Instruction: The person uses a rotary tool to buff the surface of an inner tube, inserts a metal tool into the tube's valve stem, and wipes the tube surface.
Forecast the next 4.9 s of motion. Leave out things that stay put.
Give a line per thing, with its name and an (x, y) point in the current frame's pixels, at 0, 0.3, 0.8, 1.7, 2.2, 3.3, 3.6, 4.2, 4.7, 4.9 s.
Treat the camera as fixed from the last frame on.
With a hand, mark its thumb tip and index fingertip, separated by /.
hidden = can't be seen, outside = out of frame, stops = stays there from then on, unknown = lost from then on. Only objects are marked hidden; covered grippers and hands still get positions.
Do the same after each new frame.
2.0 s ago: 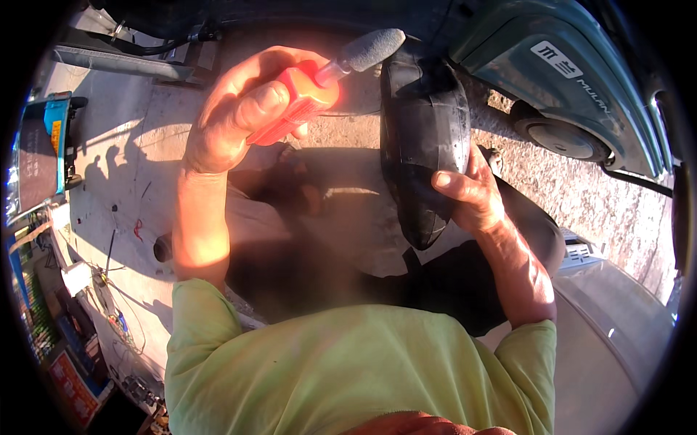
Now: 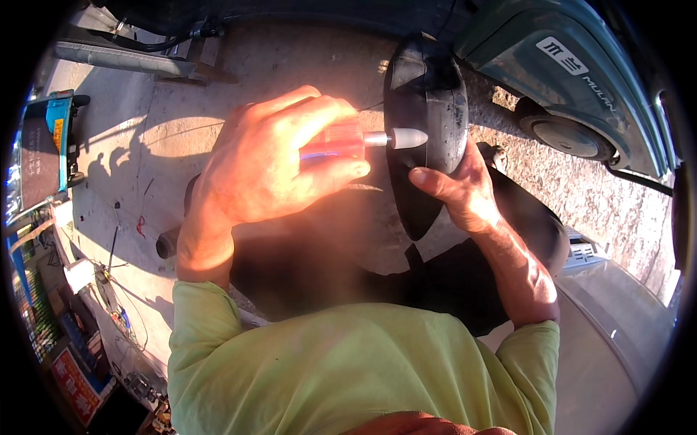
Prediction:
red rotary tool with grey grinding stone: hidden (348, 142) (356, 143) (344, 144) (351, 143) (345, 144) (312, 124) (322, 129) (331, 129) (332, 130)
black rubber inner tube: (427, 128) (424, 127) (418, 126) (415, 128) (414, 128) (412, 128) (421, 130) (415, 132) (416, 136) (413, 138)
right hand: (413, 171)/(421, 120) (410, 174)/(420, 120) (403, 179)/(412, 121) (400, 175)/(409, 125) (398, 179)/(409, 128) (400, 180)/(408, 127) (407, 185)/(419, 127) (400, 188)/(408, 128) stops

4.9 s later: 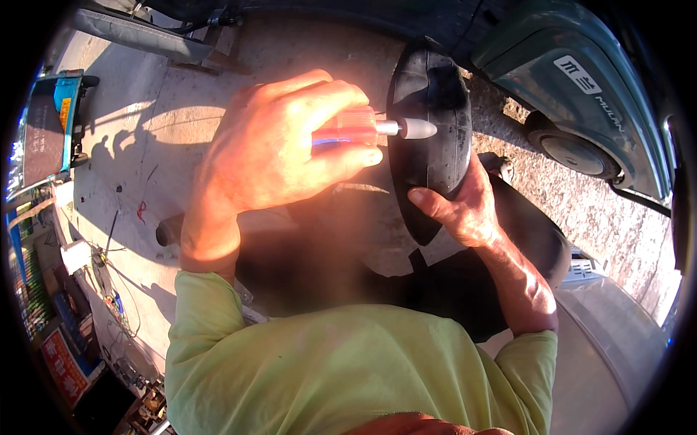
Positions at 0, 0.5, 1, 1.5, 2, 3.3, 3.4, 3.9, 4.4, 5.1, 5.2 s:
red rotary tool with grey grinding stone: (356, 127) (360, 129) (341, 127) (349, 129) (354, 128) (350, 129) (352, 129) (356, 131) (338, 122) (360, 130) (344, 120)
left hand: (361, 154)/(357, 103) (363, 155)/(362, 104) (346, 154)/(345, 101) (355, 158)/(351, 108) (359, 156)/(355, 106) (352, 157)/(353, 108) (354, 156)/(355, 107) (357, 155)/(356, 108) (343, 149)/(344, 99) (364, 155)/(362, 106) (354, 149)/(353, 95)

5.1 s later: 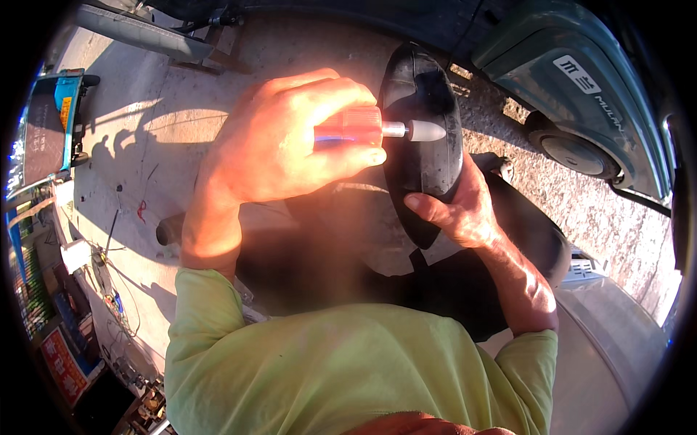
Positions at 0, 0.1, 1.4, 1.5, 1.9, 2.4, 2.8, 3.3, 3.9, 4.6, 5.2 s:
red rotary tool with grey grinding stone: (362, 127) (347, 117) (356, 142) (353, 133) (355, 141) (360, 142) (359, 143) (364, 144) (371, 146) (358, 144) (368, 143)
black rubber inner tube: (424, 147) (427, 142) (434, 138) (434, 130) (436, 138) (435, 138) (439, 137) (436, 138) stops
left hand: (365, 152)/(364, 104) (356, 146)/(355, 92) (358, 166)/(366, 115) (357, 159)/(363, 108) (356, 167)/(361, 118) stops
right hand: (414, 198)/(419, 138) (417, 195)/(424, 136) (438, 185)/(436, 130) (438, 186)/(436, 131) (437, 186)/(436, 129) (432, 186)/(434, 130) (429, 181)/(438, 134) (425, 183)/(435, 130) (419, 184)/(428, 131) stops

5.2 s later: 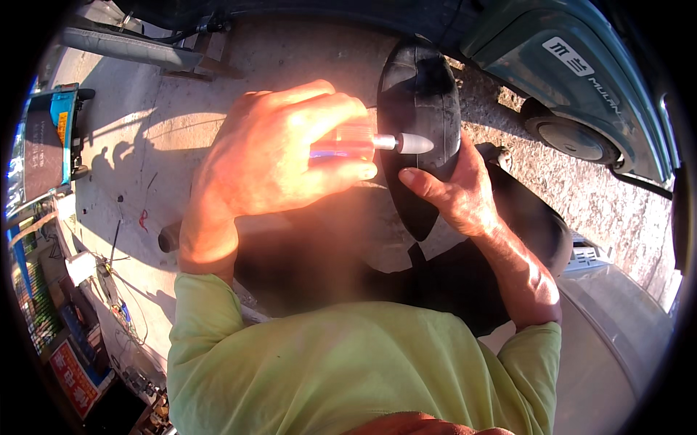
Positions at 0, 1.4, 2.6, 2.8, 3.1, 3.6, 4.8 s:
red rotary tool with grey grinding stone: (354, 140) (328, 77) outside outside outside outside outside
black rubber inner tube: (420, 127) (418, 133) (422, 110) (421, 110) (419, 109) (421, 125) (397, 156)
left hand: (354, 168)/(357, 116) (350, 99)/(338, 57) outside outside outside outside (396, 114)/(411, 81)
right hand: (406, 173)/(416, 126) (404, 180)/(415, 125) (422, 187)/(424, 123) (423, 186)/(422, 119) (438, 206)/(420, 129) (431, 192)/(423, 119) (396, 202)/(388, 124)

